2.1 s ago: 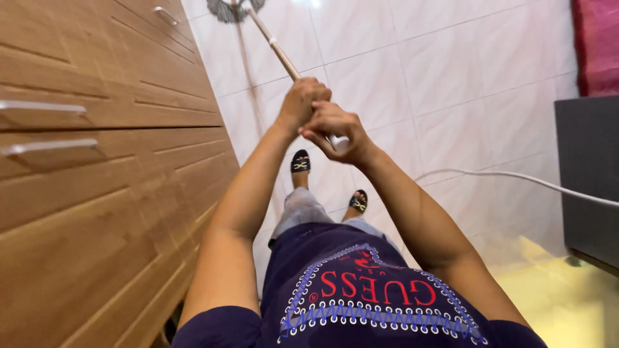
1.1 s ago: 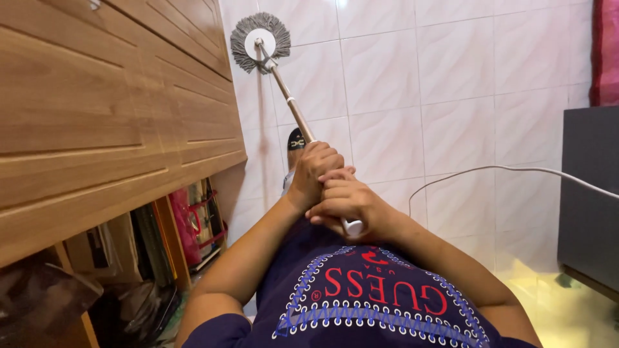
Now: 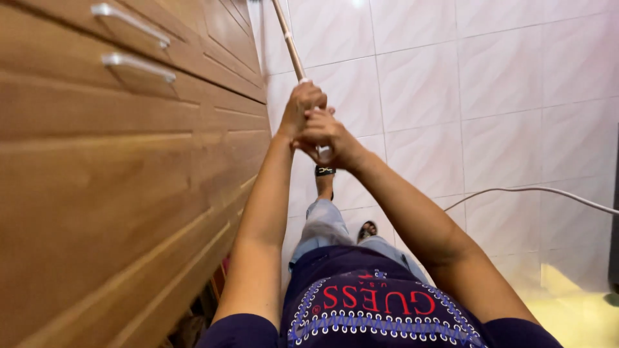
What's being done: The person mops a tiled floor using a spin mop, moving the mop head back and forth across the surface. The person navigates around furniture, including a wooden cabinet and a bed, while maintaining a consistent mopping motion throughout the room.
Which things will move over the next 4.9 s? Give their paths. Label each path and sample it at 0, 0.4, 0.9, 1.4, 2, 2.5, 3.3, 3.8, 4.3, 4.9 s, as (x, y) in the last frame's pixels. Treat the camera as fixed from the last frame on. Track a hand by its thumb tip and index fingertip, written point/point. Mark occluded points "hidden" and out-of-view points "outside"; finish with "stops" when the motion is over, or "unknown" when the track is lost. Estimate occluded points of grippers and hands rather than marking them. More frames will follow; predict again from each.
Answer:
spin mop with metal pole and round grey head: (288, 36) (335, 174) (352, 224) (308, 93) (368, 210) (371, 162) (369, 82) (451, 219) (455, 104) (466, 13)
left hand: (332, 106)/(323, 110) (374, 219)/(364, 220) (392, 266)/(378, 264) (351, 141)/(339, 148) (412, 277)/(395, 262) (414, 221)/(398, 216) (402, 160)/(389, 155) (485, 290)/(464, 279) (481, 184)/(457, 175) (471, 72)/(463, 75)
right hand: (292, 144)/(294, 142) (347, 284)/(347, 279) outside/(365, 343) (318, 189)/(321, 189) (382, 334)/(378, 328) (386, 277)/(384, 273) (371, 192)/(369, 191) outside (461, 219)/(459, 217) (471, 94)/(471, 101)

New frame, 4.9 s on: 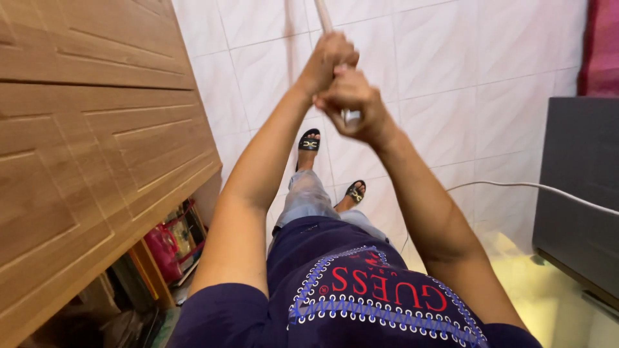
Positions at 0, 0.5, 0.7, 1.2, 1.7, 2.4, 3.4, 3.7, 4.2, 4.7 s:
spin mop with metal pole and round grey head: (321, 8) (418, 181) (439, 219) (414, 69) outside (542, 191) outside (585, 20) outside outside
left hand: (354, 65)/(348, 69) (466, 238)/(448, 229) (479, 268)/(461, 261) (451, 146)/(432, 148) (424, 49)/(417, 53) (576, 248)/(550, 242) (561, 31)/(521, 32) (599, 121)/(564, 110) outside outside
right hand: (316, 102)/(320, 108) (438, 324)/(430, 317) outside/(446, 345) (423, 199)/(418, 196) (404, 77)/(404, 81) outside/(595, 329) (568, 41)/(558, 54) (605, 140)/(598, 157) outside outside

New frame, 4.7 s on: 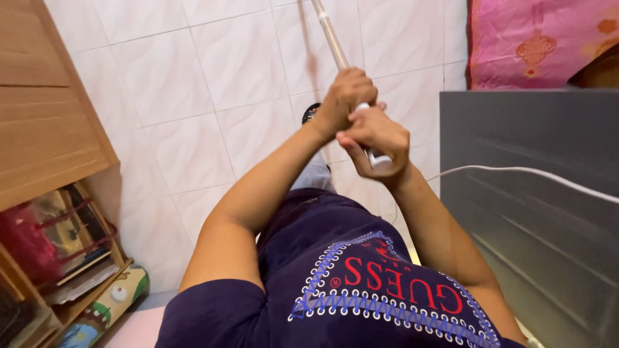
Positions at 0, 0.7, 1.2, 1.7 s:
spin mop with metal pole and round grey head: (322, 16) outside (433, 121) outside
left hand: (378, 117)/(368, 106) (409, 61)/(392, 65) (490, 205)/(465, 198) (462, 65)/(438, 73)
right hand: (339, 139)/(339, 139) (376, 80)/(384, 96) (468, 256)/(463, 252) (437, 92)/(436, 100)

